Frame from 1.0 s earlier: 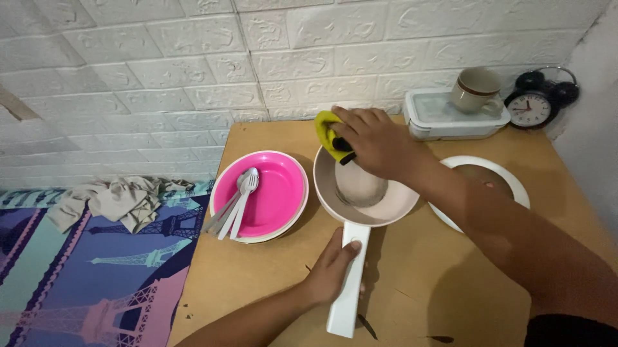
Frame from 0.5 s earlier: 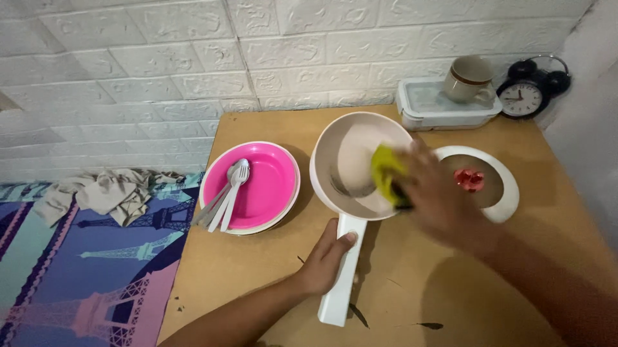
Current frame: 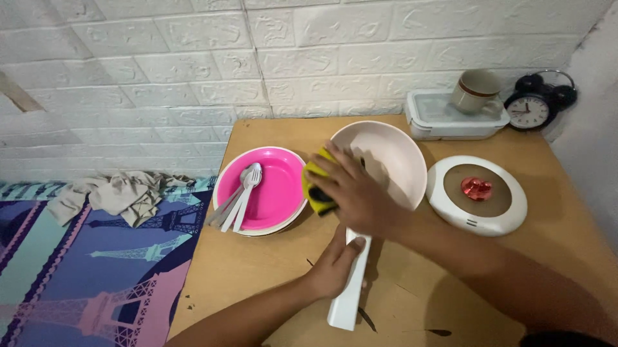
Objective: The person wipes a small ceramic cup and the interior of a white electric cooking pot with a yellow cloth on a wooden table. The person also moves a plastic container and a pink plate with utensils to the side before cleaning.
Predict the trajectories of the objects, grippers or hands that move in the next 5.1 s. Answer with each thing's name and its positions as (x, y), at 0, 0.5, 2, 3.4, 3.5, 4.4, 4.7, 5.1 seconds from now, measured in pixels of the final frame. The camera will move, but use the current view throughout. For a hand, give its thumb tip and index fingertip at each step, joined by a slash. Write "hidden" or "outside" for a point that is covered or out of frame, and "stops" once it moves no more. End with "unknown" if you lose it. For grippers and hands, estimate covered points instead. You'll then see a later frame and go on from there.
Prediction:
yellow cloth with black trim: (320, 183) (409, 148) (408, 189) (395, 224) (382, 228) (435, 168) (382, 267) (378, 118)
left hand: (359, 243)/(361, 221) (355, 237)/(361, 225) (354, 235)/(362, 226) (358, 235)/(365, 233) (358, 236)/(367, 232) (356, 233)/(366, 228) (352, 231)/(361, 225) (358, 232)/(365, 227)
right hand: (324, 203)/(309, 173) (425, 162)/(404, 131) (405, 197)/(397, 169) (392, 237)/(380, 201) (387, 246)/(360, 211) (436, 176)/(426, 149) (397, 270)/(369, 246) (371, 143)/(369, 126)

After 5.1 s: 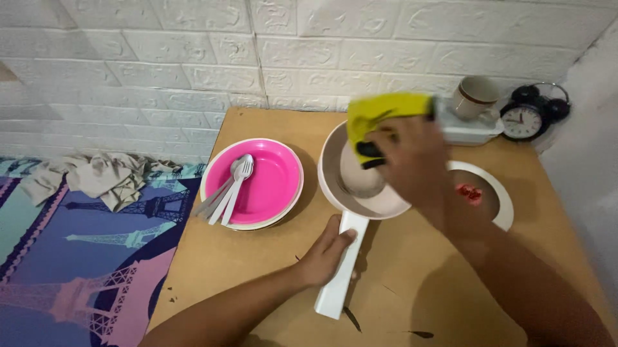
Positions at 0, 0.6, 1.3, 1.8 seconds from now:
yellow cloth with black trim: (379, 120) (377, 172) (382, 165) (345, 181)
left hand: (350, 232)/(356, 228) (352, 226)/(357, 230) (344, 227)/(352, 213) (354, 228)/(358, 227)
right hand: (369, 146)/(369, 128) (378, 199)/(391, 204) (365, 187)/(388, 196) (354, 197)/(354, 198)

